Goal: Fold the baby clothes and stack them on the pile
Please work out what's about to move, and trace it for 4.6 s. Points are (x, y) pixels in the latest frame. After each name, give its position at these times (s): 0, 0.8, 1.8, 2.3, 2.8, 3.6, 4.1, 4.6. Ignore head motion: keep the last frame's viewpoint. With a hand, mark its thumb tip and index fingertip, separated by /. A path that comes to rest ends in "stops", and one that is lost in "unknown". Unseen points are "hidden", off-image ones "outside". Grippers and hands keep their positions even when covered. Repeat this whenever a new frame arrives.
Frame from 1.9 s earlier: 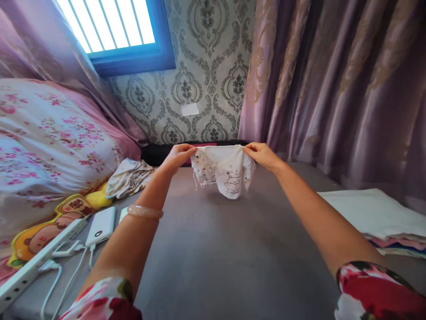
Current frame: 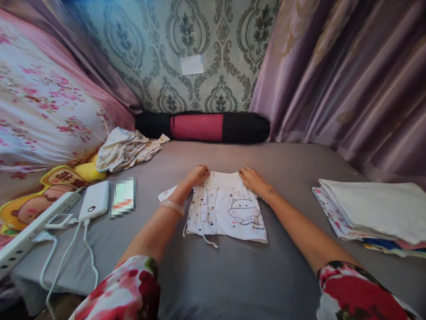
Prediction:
white printed baby shirt: (225, 204) (223, 187) (224, 180) (223, 180) (222, 180) (225, 181) (220, 180) (219, 180)
left hand: (208, 173)/(208, 174) (211, 158)/(210, 160) (230, 175)/(230, 170) (233, 191)/(232, 188) (232, 192)/(233, 187) (215, 174)/(217, 173) (171, 170)/(169, 173) (174, 170)/(174, 173)
right hand: (240, 174)/(240, 175) (234, 160)/(235, 162) unknown

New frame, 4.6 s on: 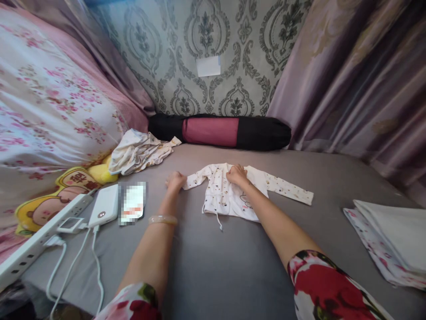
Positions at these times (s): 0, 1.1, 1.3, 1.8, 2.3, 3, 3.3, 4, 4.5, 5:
left hand: (185, 177)/(184, 179) (182, 165)/(180, 164) (199, 166)/(199, 163) (204, 171)/(202, 165) (224, 205)/(229, 204) (226, 208)/(226, 206) (232, 201)/(230, 202) (241, 218)/(238, 213) (213, 200)/(211, 195) (207, 201)/(206, 196)
right hand: (229, 173)/(229, 174) (236, 173)/(233, 167) (225, 172)/(221, 166) (219, 173)/(220, 167) (236, 203)/(234, 202) (241, 201)/(238, 203) (242, 192)/(240, 194) (234, 199)/(230, 199) (232, 202)/(230, 208) (233, 178)/(233, 177)

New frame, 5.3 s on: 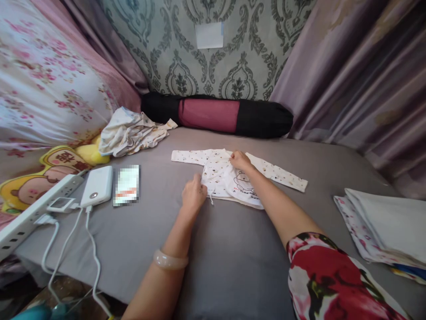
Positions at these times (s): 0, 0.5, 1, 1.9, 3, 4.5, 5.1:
left hand: (200, 186)/(201, 178) (223, 190)/(230, 190) (225, 191)/(226, 193) unknown
right hand: (231, 160)/(230, 159) (237, 161)/(234, 160) (234, 154)/(231, 156) (222, 148)/(225, 147) (230, 148)/(229, 143) (250, 228)/(241, 210) (259, 229)/(248, 218)

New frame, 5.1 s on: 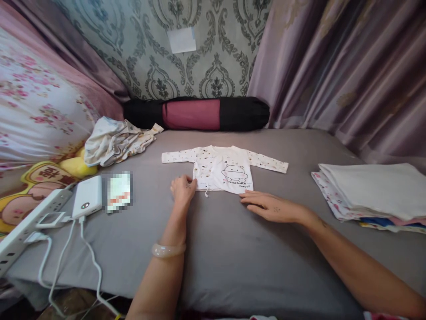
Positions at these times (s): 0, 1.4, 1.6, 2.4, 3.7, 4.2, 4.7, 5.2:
left hand: (194, 180)/(192, 182) (194, 176)/(196, 175) (200, 177)/(202, 175) (227, 186)/(229, 180) (222, 184)/(225, 181) (221, 184)/(224, 181) stops
right hand: (248, 209)/(239, 203) (282, 161)/(278, 161) unknown

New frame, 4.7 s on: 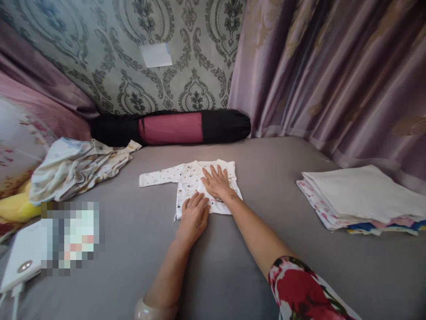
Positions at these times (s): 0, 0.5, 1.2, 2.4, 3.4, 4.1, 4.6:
left hand: (207, 207)/(210, 201) (207, 207)/(209, 202) (207, 207)/(210, 202) (147, 180)/(140, 183) (149, 158)/(145, 160) (189, 155)/(189, 157) (199, 161)/(202, 161)
right hand: (202, 179)/(203, 169) (213, 172)/(221, 165) (225, 169)/(230, 161) (208, 173)/(211, 167) (193, 184)/(192, 176) (212, 162)/(208, 163) (210, 163)/(208, 164)

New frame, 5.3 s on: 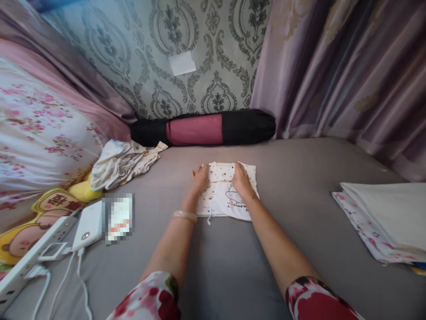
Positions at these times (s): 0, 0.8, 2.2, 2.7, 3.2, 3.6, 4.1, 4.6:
white printed baby shirt: (227, 189) (227, 189) (228, 189) (227, 189) (226, 189) (227, 190) (226, 191) (226, 180)
left hand: (205, 177)/(210, 165) (219, 174)/(217, 169) (212, 174)/(210, 170) (197, 185)/(194, 192) (198, 187)/(196, 190) (202, 194)/(198, 186) (195, 212)/(202, 203) (200, 181)/(201, 184)
right hand: (239, 175)/(234, 162) (223, 178)/(222, 169) (230, 174)/(233, 167) (255, 181)/(260, 188) (256, 185)/(258, 184) (255, 193)/(253, 189) (260, 217)/(250, 206) (252, 182)/(250, 180)

